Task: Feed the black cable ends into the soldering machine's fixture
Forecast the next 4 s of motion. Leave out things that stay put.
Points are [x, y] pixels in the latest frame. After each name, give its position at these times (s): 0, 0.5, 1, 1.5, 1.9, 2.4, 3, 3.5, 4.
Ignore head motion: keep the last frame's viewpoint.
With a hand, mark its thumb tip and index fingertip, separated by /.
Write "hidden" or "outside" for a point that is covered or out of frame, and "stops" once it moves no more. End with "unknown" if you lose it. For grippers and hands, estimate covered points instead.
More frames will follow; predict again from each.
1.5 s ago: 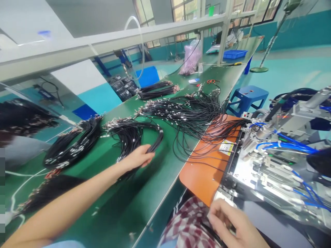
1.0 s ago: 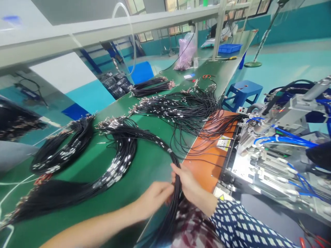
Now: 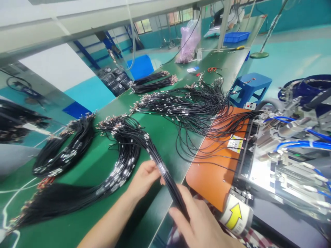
bundle of black cables: [167, 178] [167, 182] [167, 185] [166, 189] [167, 181] [175, 182] [170, 181] [184, 171] [190, 171]
left hand: [165, 171]/[163, 180] [157, 171]/[167, 171] [161, 174]/[169, 177] [166, 176]/[162, 182] [160, 167]/[167, 171] [170, 168]/[169, 174] [173, 181]/[180, 180] [188, 177]/[187, 176] [187, 168]/[186, 175]
right hand: [175, 208]/[174, 185] [176, 216]/[174, 193] [176, 221]/[173, 196] [177, 225]/[172, 200] [180, 224]/[178, 196] [184, 210]/[180, 196] [181, 215]/[181, 207] [186, 192]/[189, 192] [196, 179]/[190, 186]

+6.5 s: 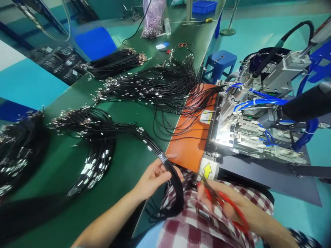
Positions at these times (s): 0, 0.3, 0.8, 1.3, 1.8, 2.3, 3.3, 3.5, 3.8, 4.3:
red-handled scissors: hidden [189, 182] [184, 181] [181, 178] [183, 176] [189, 180] [187, 180] [189, 181] [187, 179] [183, 169]
left hand: [171, 173]/[176, 155] [168, 177]/[173, 156] [167, 177]/[174, 160] [169, 176]/[174, 168] [170, 177]/[175, 169] [172, 180]/[176, 172] [172, 180]/[176, 173] [172, 181]/[175, 172] [172, 181]/[175, 174] [171, 165]/[165, 167]

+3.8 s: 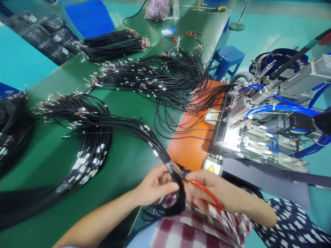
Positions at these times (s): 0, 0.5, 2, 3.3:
bundle of black cables: [172, 169] [174, 160] [171, 158] [176, 146]
red-handled scissors: [198, 188] [190, 174] [194, 180] [225, 193]
left hand: [179, 187]/[181, 179] [176, 168]/[169, 170] [167, 160]/[167, 166] [168, 154]/[167, 162]
right hand: [183, 192]/[192, 203] [178, 178]/[187, 170] [181, 168]/[185, 190] [221, 186]/[215, 202]

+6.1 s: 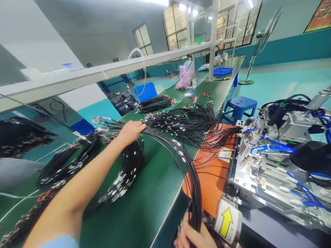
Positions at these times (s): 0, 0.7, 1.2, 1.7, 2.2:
bundle of black cables: [189, 165] [169, 160] [168, 160] [164, 153] [178, 165]
left hand: [140, 130]/[144, 130] [146, 151]/[145, 146] [173, 161]/[170, 169] [168, 137]/[166, 139] [183, 166]/[184, 157]

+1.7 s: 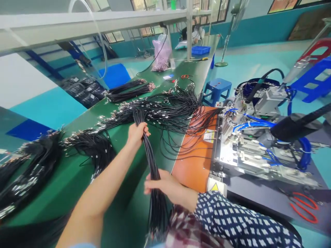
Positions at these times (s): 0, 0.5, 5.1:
bundle of black cables: [147, 146] [165, 155] hidden
left hand: [150, 127]/[147, 129] [170, 155]/[171, 145] [191, 110]/[192, 103]
right hand: [144, 190]/[148, 180] [162, 193]/[164, 186] unknown

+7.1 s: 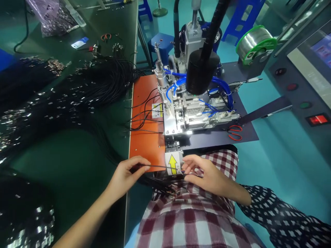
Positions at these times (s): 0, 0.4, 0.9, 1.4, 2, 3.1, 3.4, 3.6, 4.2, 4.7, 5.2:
left hand: [148, 166]/[149, 165] [177, 164]/[182, 159] [176, 157]/[178, 158] [177, 159]/[178, 160] [178, 157]/[177, 162] [176, 154]/[177, 154] [175, 154]/[176, 154] [176, 155]/[176, 156] [174, 155]/[172, 156] stops
right hand: [186, 178]/[182, 163] [180, 163]/[180, 159] [182, 153]/[181, 155] [181, 157]/[181, 156] [179, 158]/[181, 158] [183, 165]/[175, 157] [185, 159]/[181, 155] [180, 152]/[181, 156] [174, 157]/[176, 161] [173, 161]/[174, 165] [173, 159]/[175, 162]

